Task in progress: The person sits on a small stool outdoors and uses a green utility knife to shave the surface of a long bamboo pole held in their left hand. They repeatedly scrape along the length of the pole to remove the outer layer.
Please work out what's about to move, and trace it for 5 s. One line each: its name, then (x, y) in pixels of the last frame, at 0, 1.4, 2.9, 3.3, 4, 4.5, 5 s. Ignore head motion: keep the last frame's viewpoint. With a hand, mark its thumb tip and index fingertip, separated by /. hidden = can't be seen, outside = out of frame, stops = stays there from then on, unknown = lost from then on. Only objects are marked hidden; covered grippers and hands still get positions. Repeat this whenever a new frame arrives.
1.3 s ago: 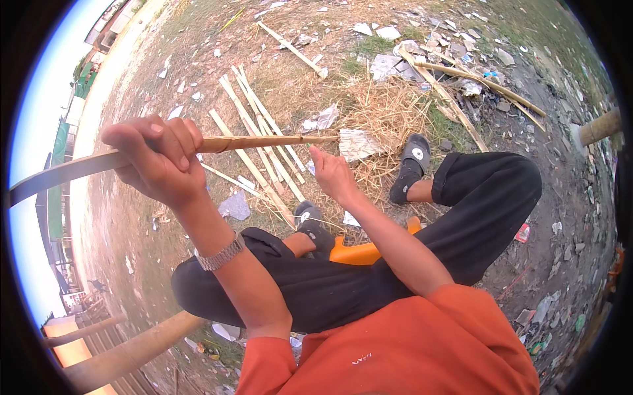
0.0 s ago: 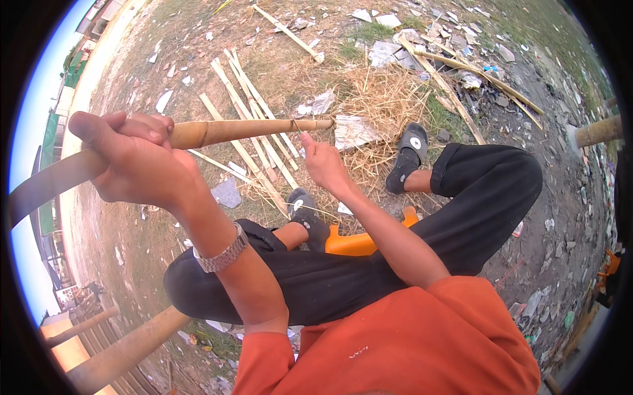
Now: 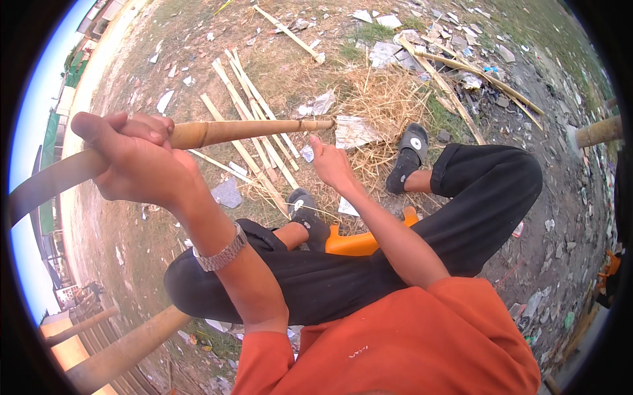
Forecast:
long bamboo strip: (205, 133) (212, 143) (223, 137) (209, 143) (202, 144) (226, 133) (214, 134)
green utility knife: (309, 137) (288, 134) (294, 126) (277, 140) (294, 135) (321, 141) (313, 126)
left hand: (74, 119)/(122, 125) (91, 121)/(154, 118) (90, 128)/(148, 117) (81, 138)/(130, 130) (80, 139)/(125, 134) (82, 143)/(143, 122) (78, 134)/(128, 121)
right hand: (314, 136)/(321, 162) (296, 142)/(302, 165) (303, 133)/(309, 154) (281, 147)/(292, 155) (302, 139)/(308, 153) (325, 142)/(329, 158) (316, 130)/(316, 140)

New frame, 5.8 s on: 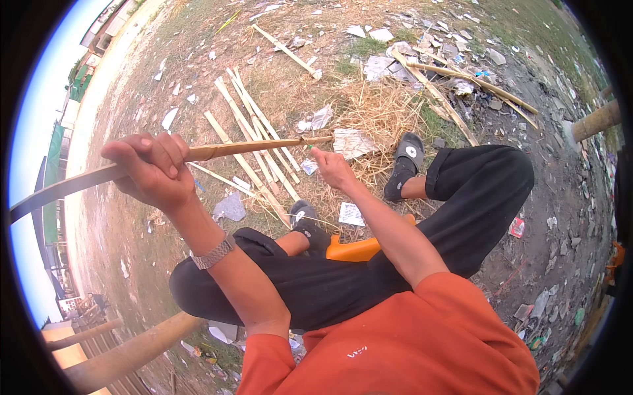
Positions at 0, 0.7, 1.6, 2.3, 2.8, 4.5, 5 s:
long bamboo strip: (213, 151) (211, 141) (216, 135) (199, 148) (206, 149) hidden hidden
green utility knife: (310, 147) hidden (322, 145) (278, 134) (297, 149) (321, 139) (303, 140)
left hand: (103, 157)/(142, 144) (98, 147)/(142, 140) (106, 117)/(142, 123) (96, 134)/(125, 141) (99, 134)/(137, 140) unknown
right hand: (315, 148)/(317, 160) (357, 161)/(361, 174) (321, 148)/(331, 157) (285, 137)/(289, 152) (300, 153)/(306, 162) (324, 139)/(333, 151) (307, 145)/(314, 157)

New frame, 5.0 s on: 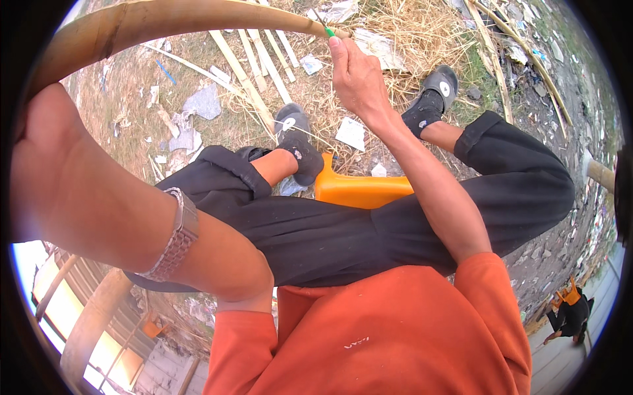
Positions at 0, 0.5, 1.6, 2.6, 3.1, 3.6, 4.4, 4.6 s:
long bamboo strip: hidden hidden (129, 13) (100, 28) (86, 53) (55, 105) (81, 100) (77, 91)
green utility knife: (330, 33) (354, 49) (331, 36) (355, 58) (352, 36) (269, 47) (321, 56) (338, 52)
right hand: (336, 41)/(338, 60) (361, 54)/(373, 61) (341, 41)/(339, 64) (355, 60)/(359, 68) (354, 43)/(363, 47) (276, 74)/(297, 74) (327, 73)/(333, 79) (334, 61)/(340, 68)

